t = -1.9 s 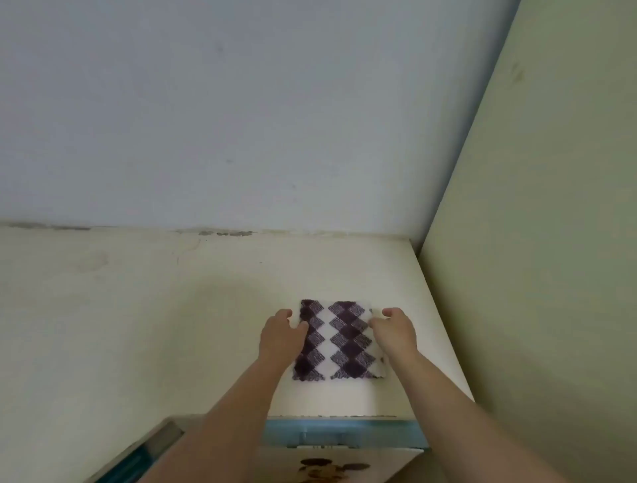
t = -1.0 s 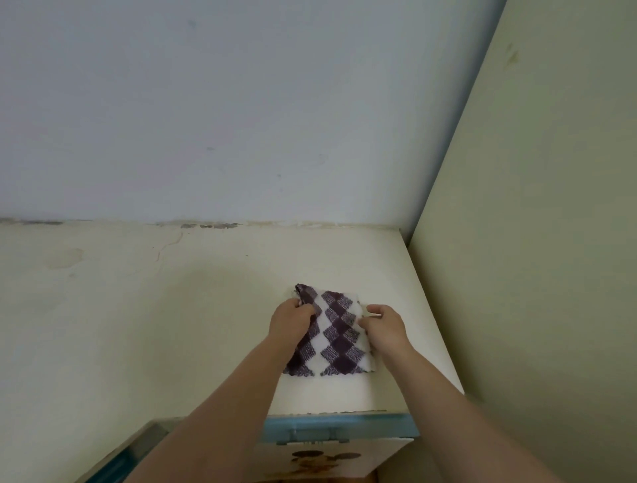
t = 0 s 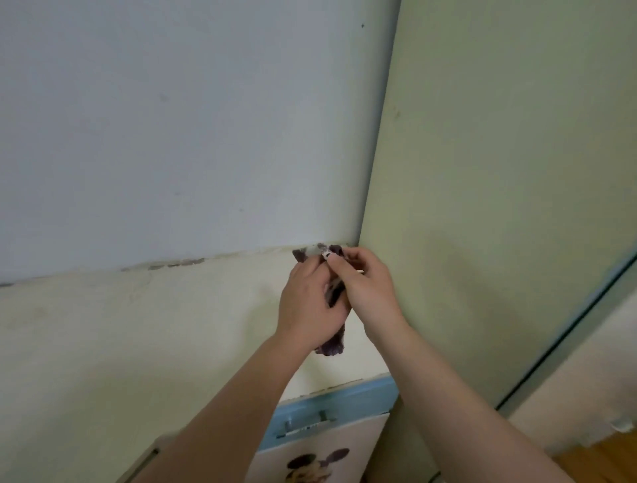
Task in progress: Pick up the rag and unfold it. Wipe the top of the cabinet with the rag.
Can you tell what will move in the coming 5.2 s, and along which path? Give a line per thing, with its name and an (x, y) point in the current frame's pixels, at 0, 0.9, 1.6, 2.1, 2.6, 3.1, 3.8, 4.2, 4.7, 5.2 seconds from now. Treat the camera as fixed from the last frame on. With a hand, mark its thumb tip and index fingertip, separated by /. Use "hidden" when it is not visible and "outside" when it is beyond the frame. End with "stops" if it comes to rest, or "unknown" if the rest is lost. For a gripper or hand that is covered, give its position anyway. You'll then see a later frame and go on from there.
purple and white checkered rag: (333, 296) (543, 329) outside outside outside outside outside outside outside outside
left hand: (350, 286)/(350, 265) (517, 272)/(537, 283) outside outside outside outside outside outside outside outside
right hand: (326, 254)/(328, 258) (503, 258)/(531, 275) outside outside outside outside outside outside outside outside

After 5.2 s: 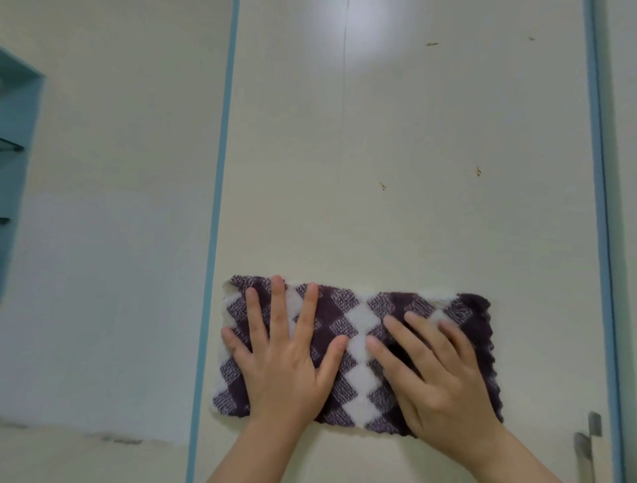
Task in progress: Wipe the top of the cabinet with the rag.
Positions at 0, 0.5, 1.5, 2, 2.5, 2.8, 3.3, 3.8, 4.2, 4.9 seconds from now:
purple and white checkered rag: (358, 359) (349, 309) (355, 160) (435, 221) (403, 115) (394, 45) outside (439, 37) (456, 75) outside
left hand: (340, 329)/(308, 281) (332, 281)/(300, 240) (343, 130)/(315, 85) (428, 195)/(394, 141) (398, 85)/(368, 36) (392, 13)/outside outside (441, 5)/outside (456, 42)/outside outside
right hand: (394, 358)/(372, 325) (361, 308)/(357, 265) (367, 153)/(363, 105) (446, 217)/(440, 177) (424, 105)/(415, 53) (409, 38)/outside outside (456, 32)/outside (474, 66)/(476, 14) outside

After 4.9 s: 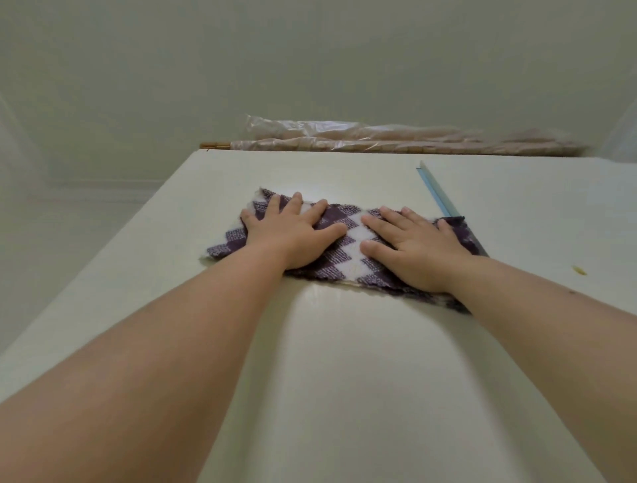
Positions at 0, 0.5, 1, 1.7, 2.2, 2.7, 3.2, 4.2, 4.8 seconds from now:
purple and white checkered rag: (351, 245) (353, 234) (257, 227) (222, 231) (232, 225) (327, 226) (385, 230) (238, 236) (172, 315)
left hand: (347, 223)/(326, 196) (347, 215)/(329, 190) (248, 210)/(232, 188) (206, 209)/(208, 195) (221, 213)/(211, 191) (325, 214)/(311, 190) (385, 218)/(368, 192) (226, 224)/(222, 196) (148, 306)/(151, 253)
right hand: (360, 241)/(358, 210) (364, 226)/(363, 200) (264, 217)/(268, 193) (226, 217)/(231, 212) (238, 216)/(238, 195) (340, 218)/(338, 196) (402, 222)/(399, 199) (246, 226)/(257, 200) (174, 305)/(195, 258)

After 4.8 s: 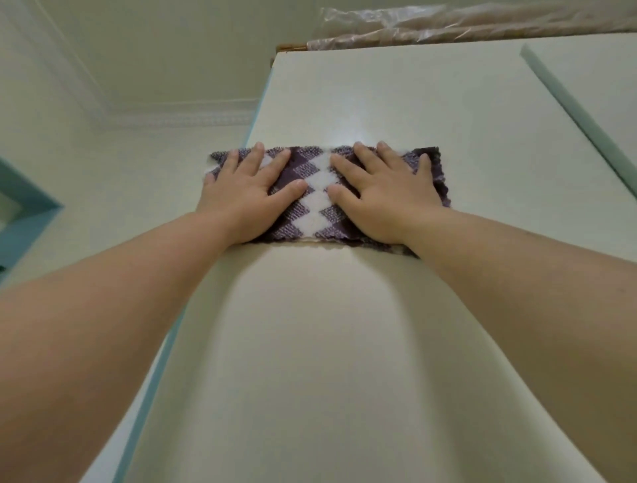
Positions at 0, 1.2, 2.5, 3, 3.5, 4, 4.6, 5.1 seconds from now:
purple and white checkered rag: (318, 195) (360, 279) (496, 199) (522, 244) (558, 318) (591, 438) (327, 414) outside
left hand: (306, 185)/(287, 147) (352, 259)/(322, 201) (504, 182)/(468, 139) (533, 230)/(489, 177) (569, 298)/(512, 224) (602, 419)/(531, 316) (312, 399)/(288, 310) (213, 470)/(194, 371)
right hand: (330, 182)/(332, 147) (382, 262)/(378, 205) (531, 192)/(523, 154) (570, 236)/(548, 187) (627, 316)/(585, 249) outside (364, 409)/(378, 329) (271, 473)/(289, 373)

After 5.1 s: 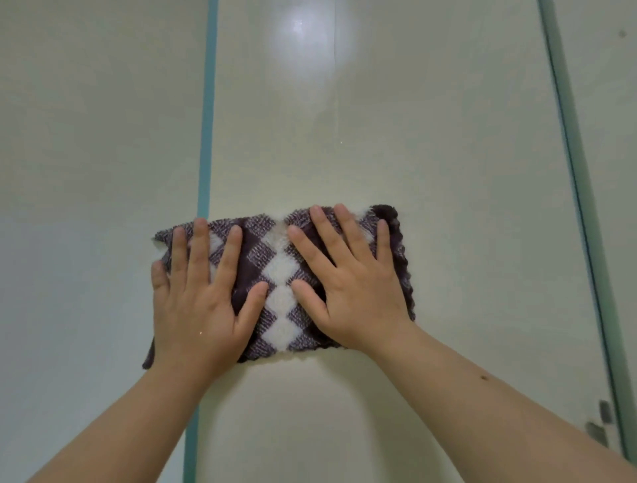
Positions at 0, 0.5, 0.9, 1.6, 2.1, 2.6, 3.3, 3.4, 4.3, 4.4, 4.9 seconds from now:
purple and white checkered rag: (280, 285) (318, 348) (396, 347) (467, 332) (469, 301) (448, 397) outside outside outside outside outside
left hand: (262, 277)/(228, 229) (303, 337)/(264, 287) (386, 338)/(345, 281) (457, 322)/(438, 263) (464, 293)/(443, 238) (438, 390)/(412, 325) outside/(370, 433) outside/(336, 435) outside/(246, 476) outside outside
right hand: (297, 276)/(299, 224) (340, 340)/(333, 284) (419, 342)/(414, 287) (488, 331)/(499, 276) (490, 302)/(504, 251) (471, 398)/(474, 338) outside/(427, 436) outside/(397, 433) outside/(321, 444) outside/(339, 468) outside

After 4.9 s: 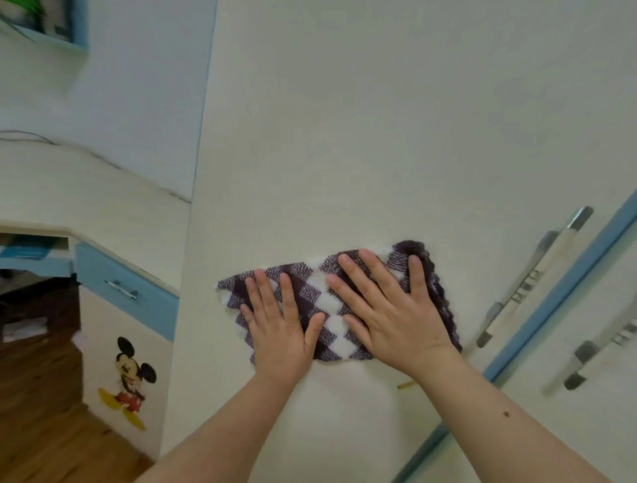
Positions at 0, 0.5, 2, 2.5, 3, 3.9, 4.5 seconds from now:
purple and white checkered rag: (331, 309) (344, 357) (371, 358) (332, 320) (289, 372) (268, 267) (253, 340)
left hand: (316, 304)/(278, 267) (333, 349)/(312, 298) (367, 347)/(347, 291) (331, 328)/(320, 263) (274, 384)/(269, 319) (257, 272)/(249, 215) (245, 348)/(219, 300)
right hand: (345, 308)/(333, 266) (361, 370)/(355, 335) (391, 367)/(403, 335) (345, 342)/(356, 307) (306, 398)/(305, 361) (284, 294)/(289, 253) (283, 356)/(264, 318)

